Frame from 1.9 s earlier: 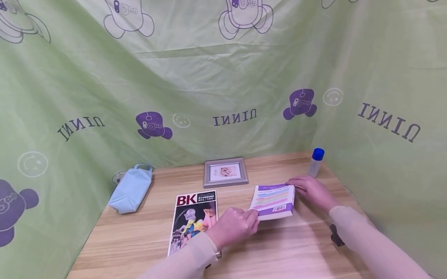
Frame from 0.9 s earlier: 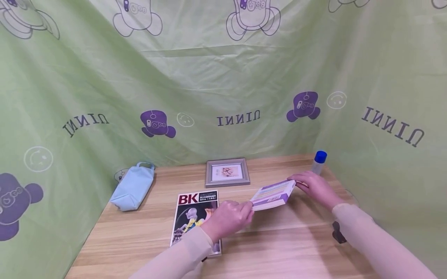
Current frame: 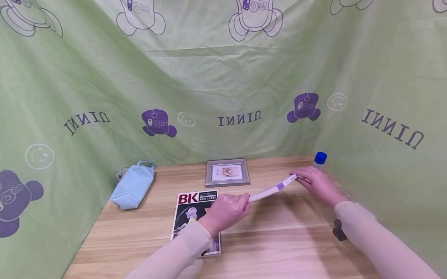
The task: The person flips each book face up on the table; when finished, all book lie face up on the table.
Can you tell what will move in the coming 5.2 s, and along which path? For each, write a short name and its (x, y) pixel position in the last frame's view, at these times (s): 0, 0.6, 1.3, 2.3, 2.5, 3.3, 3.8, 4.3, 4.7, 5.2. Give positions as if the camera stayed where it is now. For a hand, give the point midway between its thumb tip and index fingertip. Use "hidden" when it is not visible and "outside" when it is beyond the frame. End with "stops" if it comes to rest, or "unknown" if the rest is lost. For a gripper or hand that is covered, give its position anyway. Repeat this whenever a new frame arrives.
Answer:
purple book with white border: (272, 189) (271, 188) (271, 188) (269, 188) (269, 188) (269, 190) (269, 192) (270, 196) (271, 200) (273, 202)
left hand: (248, 203) (245, 201) (245, 198) (242, 192) (242, 191) (245, 188) (244, 189) (246, 190) (246, 194) (247, 195)
right hand: (295, 178) (296, 178) (299, 177) (297, 179) (297, 179) (298, 180) (298, 183) (299, 186) (299, 189) (299, 191)

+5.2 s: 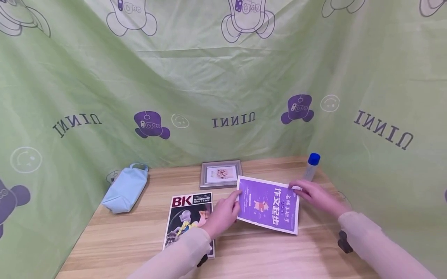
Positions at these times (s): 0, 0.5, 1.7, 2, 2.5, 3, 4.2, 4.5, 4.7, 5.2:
purple book with white border: (267, 204) (269, 207) (269, 214) stops
left hand: (241, 197) (242, 201) (243, 210) (243, 209) (243, 211) (243, 212) (250, 198) stops
right hand: (293, 192) (293, 194) (289, 203) (289, 203) (289, 203) (290, 204) (287, 226) stops

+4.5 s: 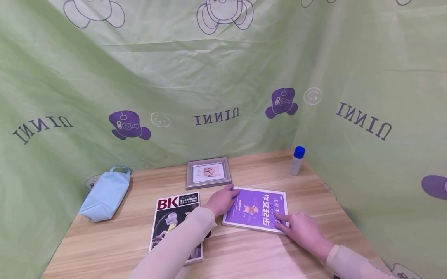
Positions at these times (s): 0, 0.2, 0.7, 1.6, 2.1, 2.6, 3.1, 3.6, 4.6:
purple book with white border: (256, 208) (256, 209) (256, 210) (255, 209) (257, 209) (256, 210) (258, 210) (260, 210) (266, 208)
left hand: (238, 196) (237, 196) (235, 199) (234, 206) (233, 213) (232, 220) (235, 220) (237, 226) (251, 238)
right hand: (276, 223) (276, 222) (277, 220) (276, 214) (277, 210) (278, 204) (278, 201) (276, 197) (270, 188)

